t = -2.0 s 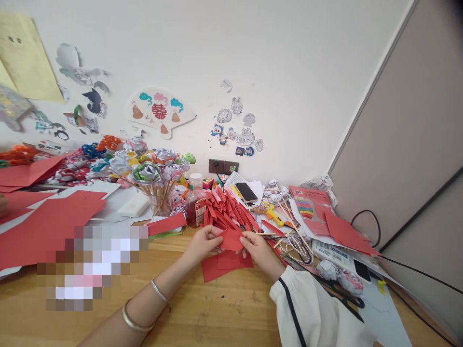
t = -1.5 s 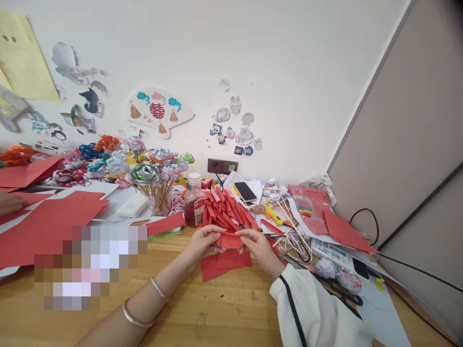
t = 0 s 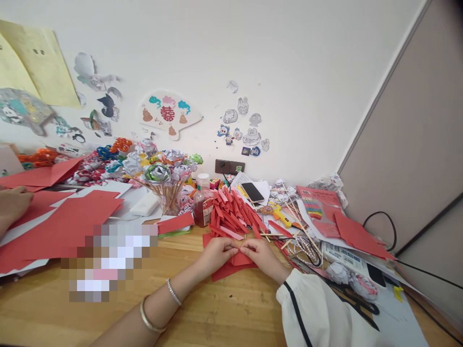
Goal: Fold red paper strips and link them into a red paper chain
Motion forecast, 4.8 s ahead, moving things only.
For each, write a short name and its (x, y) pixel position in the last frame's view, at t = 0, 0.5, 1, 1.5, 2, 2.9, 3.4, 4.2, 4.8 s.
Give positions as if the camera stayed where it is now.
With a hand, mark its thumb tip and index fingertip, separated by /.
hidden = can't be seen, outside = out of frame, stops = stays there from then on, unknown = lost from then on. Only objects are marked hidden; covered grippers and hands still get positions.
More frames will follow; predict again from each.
right hand: (241, 249)/(241, 255) (247, 245)/(248, 252) (250, 240)/(250, 249) (249, 242)/(247, 250) (248, 244)/(242, 243) (247, 242)/(241, 245) unknown

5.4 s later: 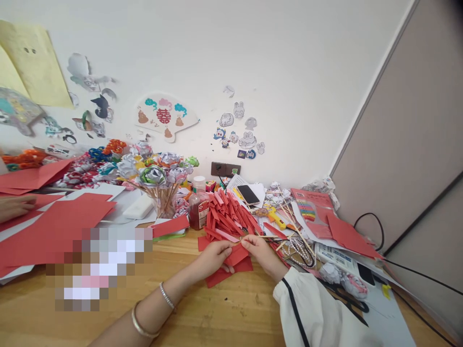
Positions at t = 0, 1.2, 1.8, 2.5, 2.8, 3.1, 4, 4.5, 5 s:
red paper piece: (237, 254) (237, 257) (233, 261) (229, 238) (232, 237) (231, 242) (234, 241) stops
left hand: (238, 249)/(238, 255) (237, 249)/(231, 259) (236, 253)/(229, 263) (232, 238)/(227, 239) (225, 230)/(224, 235) (228, 233)/(223, 234) (227, 236)/(228, 234) (227, 234)/(228, 237) (229, 237)/(228, 239)
right hand: (243, 242)/(242, 246) (242, 242)/(240, 250) (238, 245)/(238, 253) (235, 248)/(237, 251) (239, 247)/(238, 249) (239, 247)/(238, 252) (246, 239)/(241, 233) (246, 240)/(239, 237) (244, 241)/(235, 238)

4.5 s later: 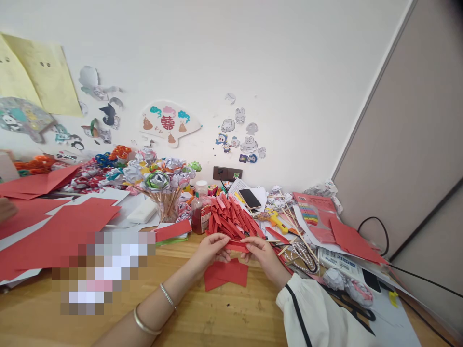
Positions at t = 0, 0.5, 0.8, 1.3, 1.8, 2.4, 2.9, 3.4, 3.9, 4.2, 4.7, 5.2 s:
left hand: (229, 238)/(230, 241) (231, 241)/(230, 243) (232, 242)/(230, 243) (233, 243)/(232, 244) (230, 241)/(232, 239) (234, 245)/(234, 245) (236, 249)/(235, 249) (233, 245)/(232, 247) (236, 249)/(236, 249) (233, 247)/(234, 244) (236, 250)/(237, 245) (233, 245)/(230, 242)
right hand: (248, 244)/(242, 241) (246, 246)/(237, 242) (245, 247)/(238, 242) (245, 245)/(238, 240) (247, 244)/(242, 240) (244, 250)/(237, 246) (238, 253)/(236, 255) (243, 251)/(238, 253) (240, 252)/(234, 250) (242, 251)/(235, 245) (240, 254)/(236, 250) (237, 255)/(236, 260)

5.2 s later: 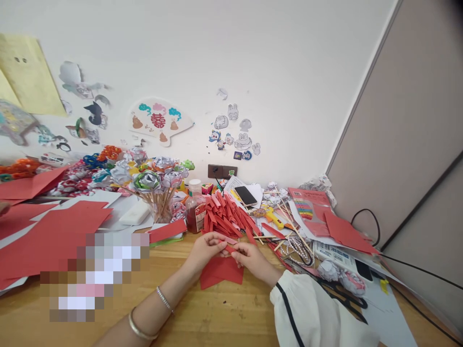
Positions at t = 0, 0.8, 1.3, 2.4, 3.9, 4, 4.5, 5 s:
left hand: (228, 243)/(226, 240) (227, 241)/(224, 246) (227, 238)/(225, 244) (219, 232)/(216, 244) (231, 278)/(230, 260) (231, 276)/(230, 259) (230, 275)/(228, 259) (228, 267)/(227, 256)
right hand: (233, 253)/(232, 258) (234, 253)/(237, 260) (236, 247)/(233, 258) (237, 246)/(241, 260) (255, 240)/(252, 234) (256, 238)/(252, 234) (255, 237)/(251, 239) (251, 219)/(248, 221)

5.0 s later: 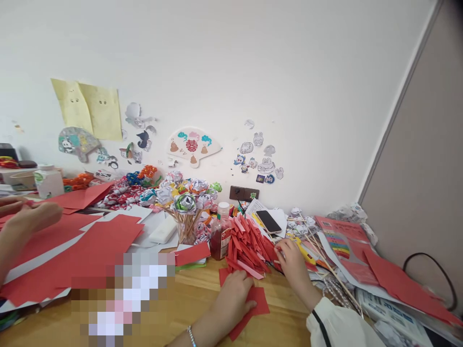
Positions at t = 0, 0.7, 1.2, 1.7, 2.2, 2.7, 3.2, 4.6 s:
red paper piece: (253, 300) (249, 278) (249, 277) (256, 287) (255, 272) (256, 274) stops
left hand: (255, 305)/(253, 292) (244, 265)/(246, 269) (247, 271)/(251, 269) (261, 300)/(260, 272) (256, 283)/(257, 265) (256, 287)/(260, 267) (258, 279)/(256, 267) (262, 278)/(261, 290)
right hand: (279, 249)/(275, 251) (264, 269)/(259, 272) (261, 274)/(259, 283) (259, 271)/(262, 285) (265, 271)/(263, 282) (259, 274)/(257, 277) (260, 272)/(259, 277) (266, 268)/(264, 284)

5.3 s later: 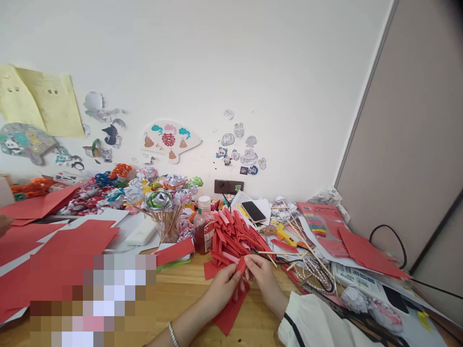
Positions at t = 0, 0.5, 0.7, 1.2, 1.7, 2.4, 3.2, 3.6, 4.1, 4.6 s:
left hand: (246, 268)/(246, 279) (243, 269)/(244, 280) (242, 267)/(243, 279) (242, 266)/(240, 278) (243, 266)/(241, 278) (247, 277)/(245, 281) (246, 273)/(242, 280) (247, 275)/(241, 279) (246, 273)/(241, 278) (239, 261)/(241, 275)
right hand: (247, 257)/(246, 273) (245, 258)/(245, 274) (243, 260)/(243, 272) (237, 268)/(239, 271) (240, 266)/(245, 274) (247, 258)/(247, 267) (250, 254)/(250, 266) (241, 263)/(242, 274) (246, 258)/(246, 270) (245, 259)/(245, 271)

